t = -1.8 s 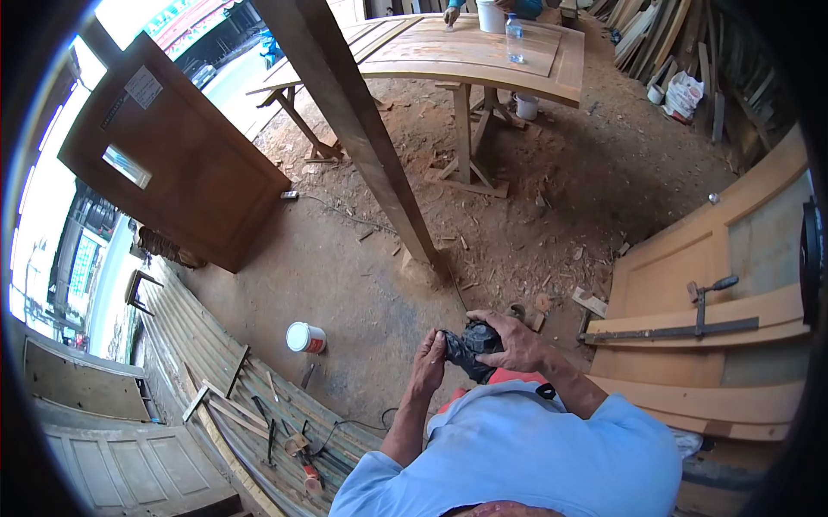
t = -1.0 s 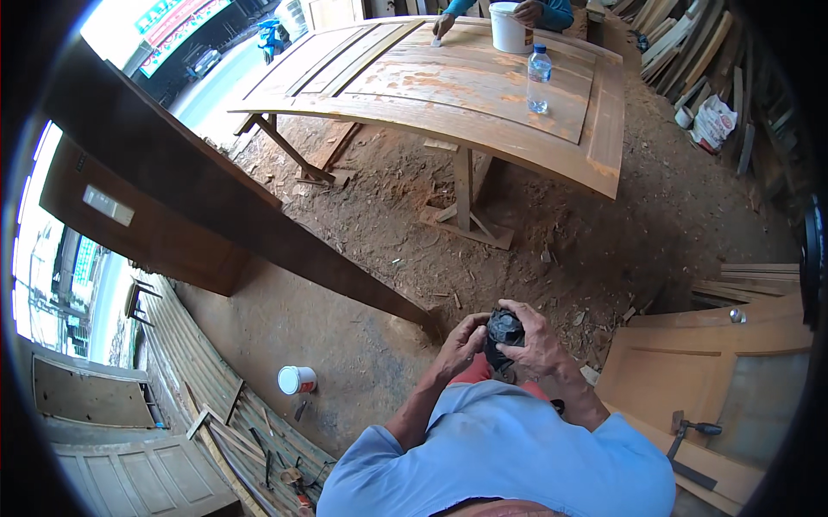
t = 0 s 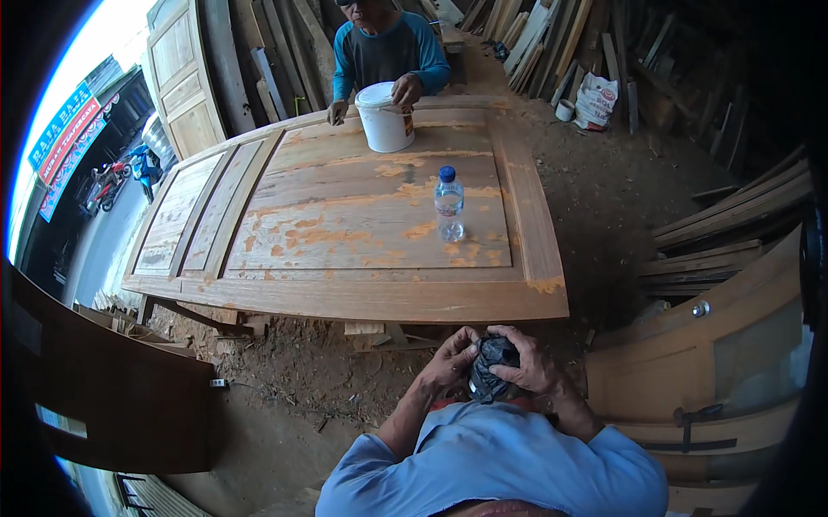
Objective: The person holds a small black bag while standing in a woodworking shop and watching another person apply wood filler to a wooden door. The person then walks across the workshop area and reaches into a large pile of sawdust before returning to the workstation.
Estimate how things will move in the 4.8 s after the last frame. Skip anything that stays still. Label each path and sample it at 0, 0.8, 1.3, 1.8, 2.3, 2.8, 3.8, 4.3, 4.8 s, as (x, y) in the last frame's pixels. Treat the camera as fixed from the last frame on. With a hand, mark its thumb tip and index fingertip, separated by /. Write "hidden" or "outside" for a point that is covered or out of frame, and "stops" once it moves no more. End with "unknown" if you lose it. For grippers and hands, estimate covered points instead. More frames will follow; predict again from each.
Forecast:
small black plastic bag: (492, 364) (486, 359) (486, 349) (488, 359) (561, 333) (632, 317) (636, 230) (635, 195) (636, 169)
left hand: (476, 347)/(478, 345) (474, 345)/(481, 349) (471, 337)/(468, 330) (474, 347)/(486, 343) (545, 329)/(541, 325) (622, 314)/(622, 309) (626, 227)/(625, 230) (629, 189)/(626, 185) (625, 166)/(625, 169)
right hand: (493, 371)/(493, 330) (483, 366)/(481, 327) (482, 362)/(484, 320) (488, 367)/(491, 329) (563, 345)/(573, 305) (639, 323)/(642, 289) (644, 231)/(644, 212) (639, 199)/(637, 182) (645, 168)/(638, 154)

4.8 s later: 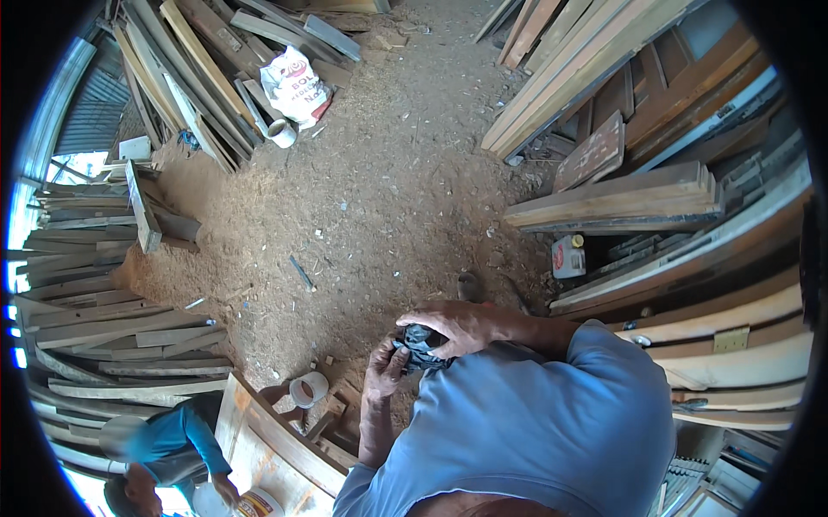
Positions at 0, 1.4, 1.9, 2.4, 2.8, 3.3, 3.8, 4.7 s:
small black plastic bag: (422, 345) (328, 181) (270, 191) (243, 243) (224, 330) (217, 362) (224, 372) (236, 375)
left hand: (404, 347)/(406, 347) (325, 193)/(325, 184) (282, 204)/(279, 207) (257, 252)/(246, 261) (236, 343)/(230, 343) (229, 374)/(229, 375) (229, 387)/(230, 384) (239, 386)/(241, 382)
right hand: (432, 354)/(401, 322) (330, 181)/(318, 164) (269, 186)/(241, 183) (250, 239)/(226, 241) (231, 330)/(209, 329) (225, 369)/(213, 369) (233, 373)/(223, 376) (236, 373)/(218, 379)

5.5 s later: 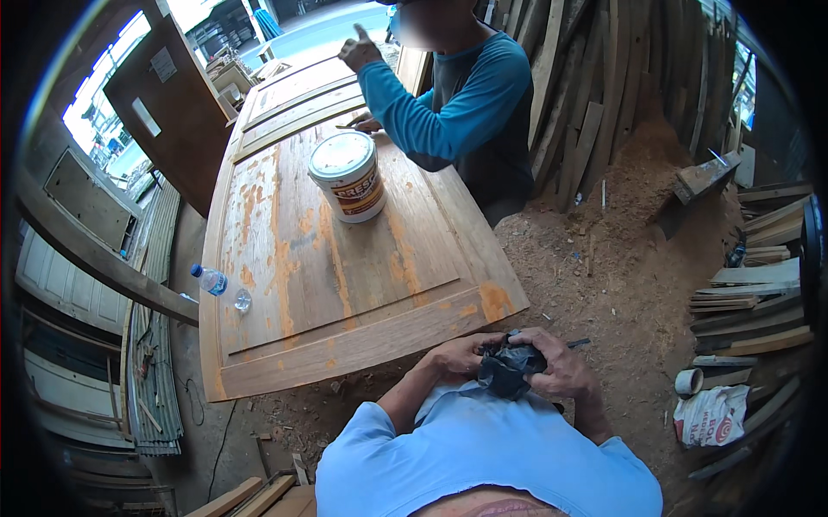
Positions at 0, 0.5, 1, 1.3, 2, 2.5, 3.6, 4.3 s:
small black plastic bag: (508, 366) (515, 356) (513, 358) (519, 353) (567, 329) (534, 335) (521, 308) (518, 314)
left hand: (502, 369)/(515, 351) (510, 362)/(518, 340) (484, 330)/(513, 315) (508, 358)/(523, 333) (559, 357)/(566, 305) (531, 355)/(535, 310) (522, 331)/(512, 288) (523, 326)/(513, 295)
right hand: (532, 378)/(516, 339) (537, 368)/(522, 322) (533, 374)/(519, 320) (531, 365)/(543, 310) (565, 340)/(575, 329) (549, 334)/(545, 319) (533, 311)/(530, 311) (526, 321)/(532, 313)

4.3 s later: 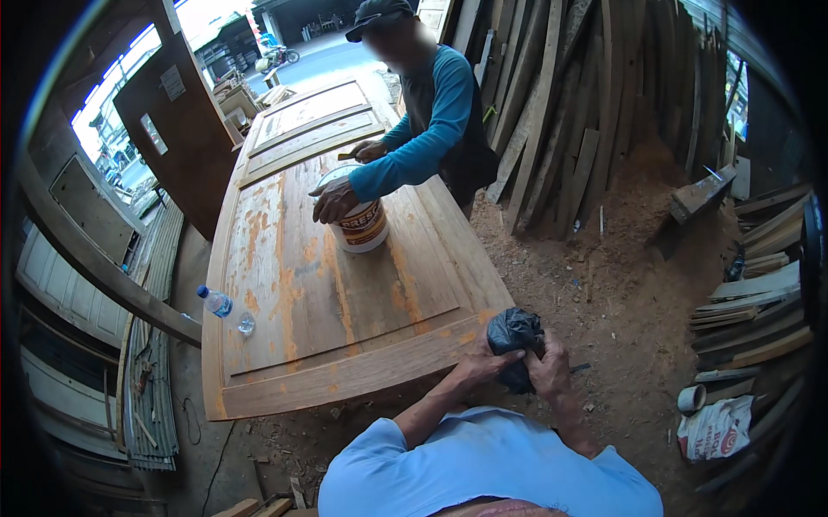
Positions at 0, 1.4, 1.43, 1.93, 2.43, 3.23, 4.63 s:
small black plastic bag: (516, 340) (502, 322) (504, 324) (508, 331) (512, 335) (502, 322) (509, 337)
left hand: (522, 351)/(512, 323) (504, 329)/(496, 305) (504, 329)/(496, 304) (501, 335)/(499, 306) (519, 342)/(506, 302) (510, 329)/(491, 294) (516, 354)/(504, 302)
right hand: (524, 347)/(530, 339) (536, 342)/(551, 317) (538, 339)/(553, 314) (538, 337)/(538, 328) (529, 339)/(531, 323) (516, 344)/(521, 335) (516, 348)/(517, 331)

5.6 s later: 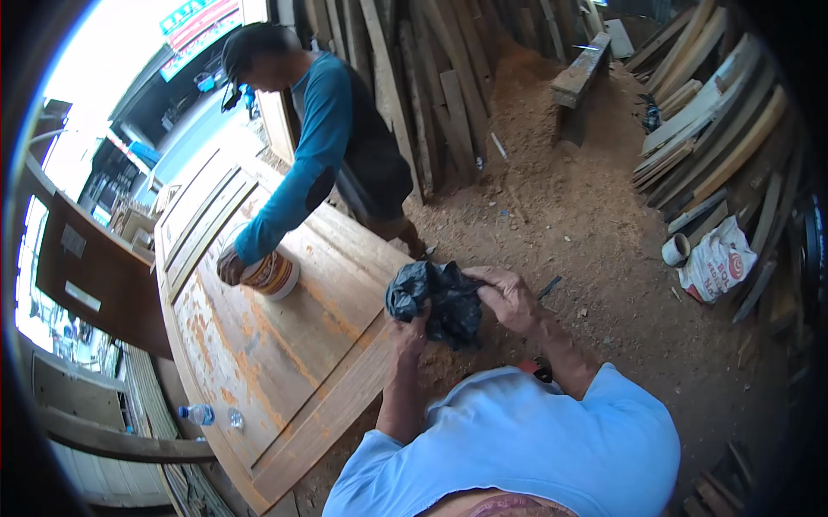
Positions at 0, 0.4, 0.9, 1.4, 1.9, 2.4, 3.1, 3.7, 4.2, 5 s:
small black plastic bag: (433, 300) (451, 311) (446, 306) (450, 313) (455, 318) (444, 307) (436, 307) (446, 310) (439, 307) (459, 302)
left hand: (429, 300)/(416, 284) (458, 309)/(445, 287) (453, 305)/(437, 279) (460, 318)/(440, 282) (456, 331)/(447, 288) (448, 311)/(436, 283) (441, 308)/(426, 284) (439, 314)/(439, 288) (450, 302)/(431, 279) (452, 317)/(433, 275)
right hand: (481, 290)/(471, 266) (462, 295)/(465, 283) (478, 288)/(481, 269) (465, 289)/(461, 285) (475, 283)/(473, 283) (463, 306)/(466, 296) (463, 286)/(463, 271) (458, 301)/(459, 294) (456, 306)/(456, 298) (466, 292)/(469, 283)

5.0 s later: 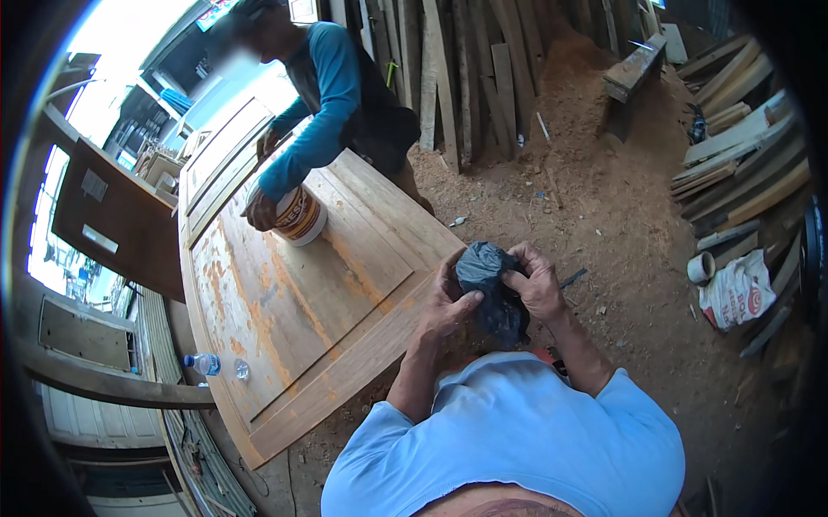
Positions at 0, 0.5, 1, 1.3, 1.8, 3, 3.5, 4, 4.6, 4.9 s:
small black plastic bag: (490, 282) (475, 287) (465, 282) (461, 277) (467, 278) (468, 276) (469, 273) (459, 275) stops
left hand: (483, 297)/(467, 250) (490, 297)/(474, 270) (485, 287)/(467, 267) (483, 280)/(462, 263) (485, 287)/(467, 260) (481, 285)/(459, 260) (482, 283)/(461, 257) (477, 279)/(447, 256) (464, 289)/(446, 259) (473, 293)/(452, 261)
right hand: (500, 273)/(503, 263) (494, 285)/(490, 269) (489, 282)/(487, 273) (485, 286)/(474, 274) (486, 301)/(475, 274) (503, 284)/(504, 274) (519, 289)/(513, 282) (488, 289)/(488, 282) (487, 285)/(486, 280) (488, 284)/(489, 268)

